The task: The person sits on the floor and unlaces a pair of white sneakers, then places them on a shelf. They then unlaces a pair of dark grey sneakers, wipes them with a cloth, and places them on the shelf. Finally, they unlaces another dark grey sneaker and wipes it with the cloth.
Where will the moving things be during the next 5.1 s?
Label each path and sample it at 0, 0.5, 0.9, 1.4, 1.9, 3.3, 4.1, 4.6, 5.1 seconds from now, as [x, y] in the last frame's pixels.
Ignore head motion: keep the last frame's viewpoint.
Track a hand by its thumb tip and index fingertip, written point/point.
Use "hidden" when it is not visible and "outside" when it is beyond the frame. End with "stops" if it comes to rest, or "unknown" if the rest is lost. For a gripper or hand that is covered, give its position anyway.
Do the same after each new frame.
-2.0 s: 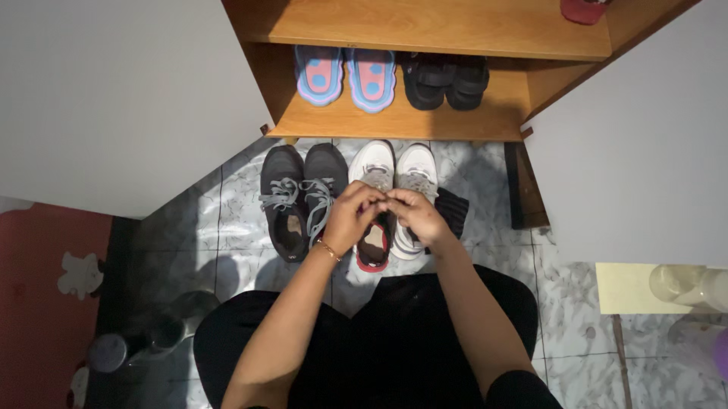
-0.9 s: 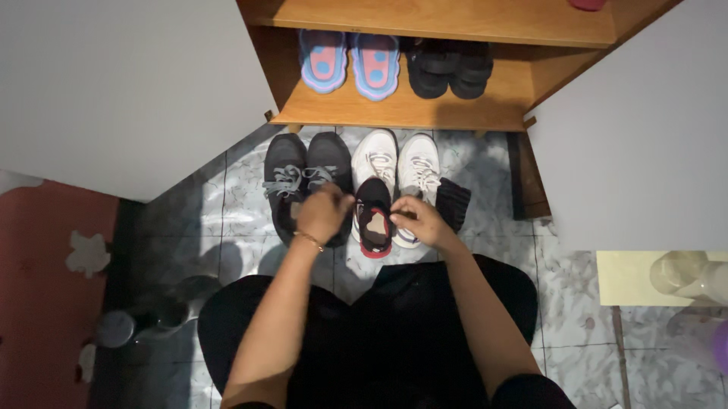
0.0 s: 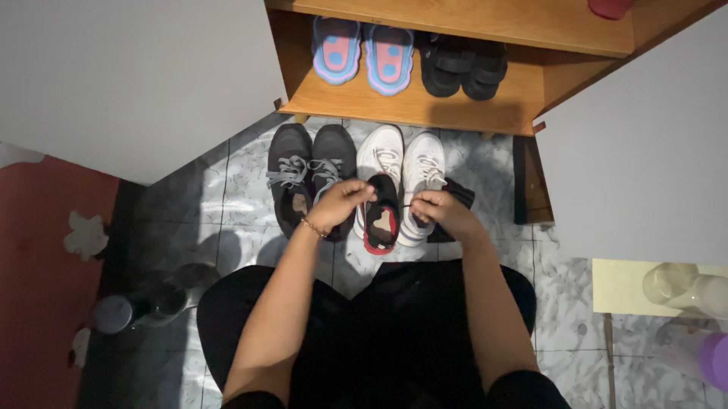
small black and red sneaker: [381, 215] [381, 220] [381, 221] [381, 220] [379, 220] [380, 215] [379, 210] [383, 212] [392, 196]
left hand: [371, 190]/[374, 196] [380, 194]/[382, 188] [384, 196]/[382, 193] [383, 199]/[377, 194] [381, 197]/[378, 192] [379, 194]/[377, 189] [360, 195]/[357, 192] [364, 204]/[358, 189] [362, 197]/[359, 184]
right hand: [412, 204]/[412, 213] [397, 192]/[393, 187] [389, 193]/[389, 190] [389, 191]/[390, 187] [390, 195]/[389, 189] [401, 193]/[395, 188] [411, 201]/[409, 198] [380, 255]/[386, 233] [397, 236]/[402, 226]

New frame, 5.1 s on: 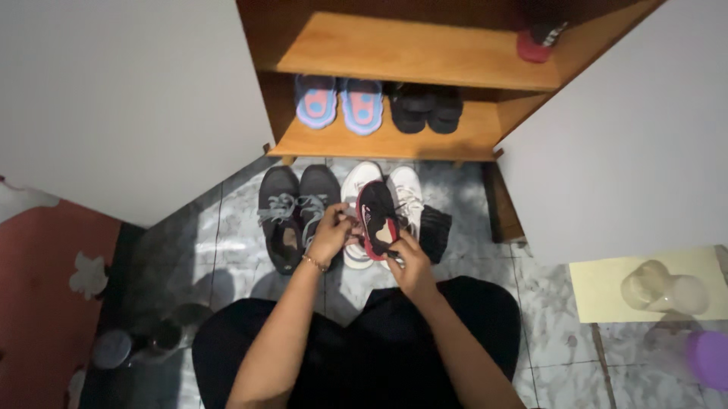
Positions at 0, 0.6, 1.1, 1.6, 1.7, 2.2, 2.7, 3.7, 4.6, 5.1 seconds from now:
small black and red sneaker: [377, 219] [535, 32] outside [505, 40] stops
white lace-up sneaker: [406, 207] [406, 207] [406, 207] [406, 207] [406, 207] [397, 208] [407, 213] [364, 218] [371, 217] [371, 222]
left hand: [350, 222]/[347, 209] [355, 217]/[356, 207] [352, 224]/[356, 209] [353, 227]/[354, 214] [357, 225]/[358, 211] [356, 240]/[355, 227] [361, 243]/[361, 229] [354, 234]/[340, 208] [365, 240]/[359, 216] [368, 225]/[364, 216]
right hand: [386, 257]/[389, 248] [524, 80]/[537, 66] [540, 15]/outside [515, 84]/[535, 63] [481, 129]/[493, 107] [396, 231]/[408, 228] [416, 243]/[419, 230] [382, 241]/[393, 222] [382, 225]/[381, 219] [383, 235]/[381, 221]

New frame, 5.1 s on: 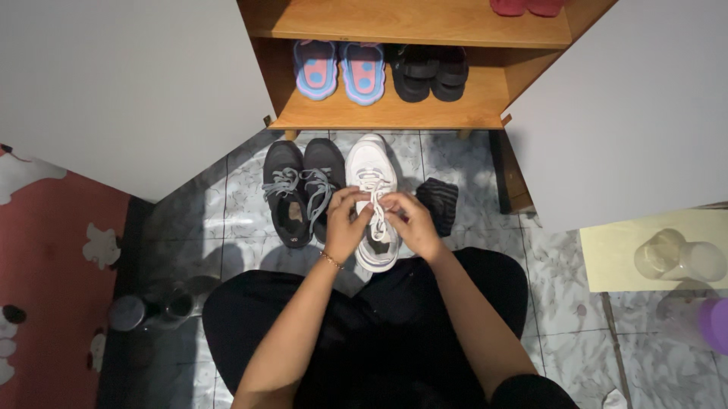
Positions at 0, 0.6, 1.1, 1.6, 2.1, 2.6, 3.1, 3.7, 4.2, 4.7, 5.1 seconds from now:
left hand: [371, 207]/[368, 198] [335, 186]/[337, 185] [366, 213]/[362, 201] [367, 204]/[362, 201] [309, 183]/[285, 171] [365, 210]/[365, 200] [367, 209]/[367, 201] [380, 229]/[372, 201] [380, 229]/[373, 209] [378, 223]/[369, 210] [375, 223]/[367, 212]
right hand: [387, 216]/[384, 202] [435, 177]/[434, 172] [389, 213]/[389, 201] [402, 192]/[397, 191] [427, 186]/[431, 188] [382, 205]/[380, 199] [383, 202]/[384, 198] [382, 210]/[384, 208] [384, 220]/[386, 215] [401, 223]/[400, 218] [403, 223]/[402, 223]

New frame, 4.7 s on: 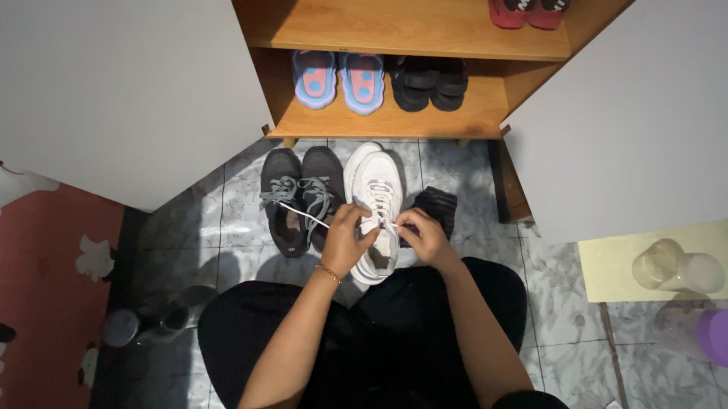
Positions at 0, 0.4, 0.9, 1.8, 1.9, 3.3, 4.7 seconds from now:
left hand: [377, 230]/[368, 216] [374, 230]/[367, 219] [366, 229]/[363, 225] [374, 208]/[380, 201] [377, 208]/[379, 202] [370, 201]/[365, 191] [368, 215]/[367, 207]
right hand: [400, 230]/[399, 225] [402, 230]/[401, 229] [405, 221]/[401, 220] [394, 209]/[392, 204] [394, 209]/[393, 205] [390, 209]/[386, 201] [379, 214]/[381, 208]

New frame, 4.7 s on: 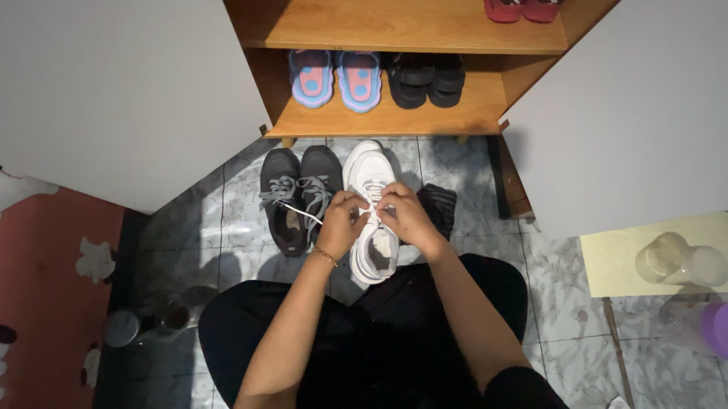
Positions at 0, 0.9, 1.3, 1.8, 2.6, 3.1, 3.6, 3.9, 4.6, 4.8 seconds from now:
left hand: [368, 216]/[367, 208] [364, 217]/[363, 207] [368, 215]/[368, 206] [369, 212]/[368, 209] [361, 225]/[356, 221] [351, 229]/[344, 230] [357, 189]/[374, 191] [374, 206]/[391, 190] [379, 189]/[382, 185] [373, 180]/[374, 178]
right hand: [378, 214]/[380, 208] [386, 201]/[385, 197] [388, 212]/[384, 202] [385, 213]/[386, 200] [391, 228]/[393, 226] [413, 226]/[411, 232] [423, 199]/[415, 195] [401, 188]/[393, 182] [406, 186]/[405, 183] [397, 207]/[395, 203]

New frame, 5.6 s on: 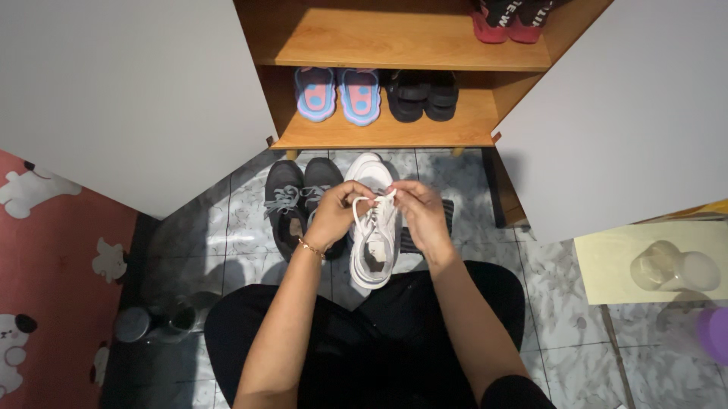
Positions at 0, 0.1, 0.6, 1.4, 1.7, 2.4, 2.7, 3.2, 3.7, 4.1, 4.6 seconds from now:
left hand: [373, 205]/[372, 199] [372, 204]/[371, 200] [344, 215]/[344, 210] [344, 221]/[341, 207] [365, 232]/[361, 227] [348, 212]/[355, 218] [376, 214]/[381, 211] [378, 214]/[379, 209] [379, 214]/[369, 208] [375, 215]/[372, 211] [378, 220]/[373, 202]
right hand: [399, 192]/[393, 185] [400, 193]/[401, 181] [433, 192]/[433, 186] [396, 227]/[395, 215] [388, 228]/[389, 223] [412, 225]/[402, 225] [391, 218]/[390, 213] [384, 216]/[380, 214] [380, 213]/[387, 206] [376, 219]/[383, 210] [385, 219]/[382, 211]

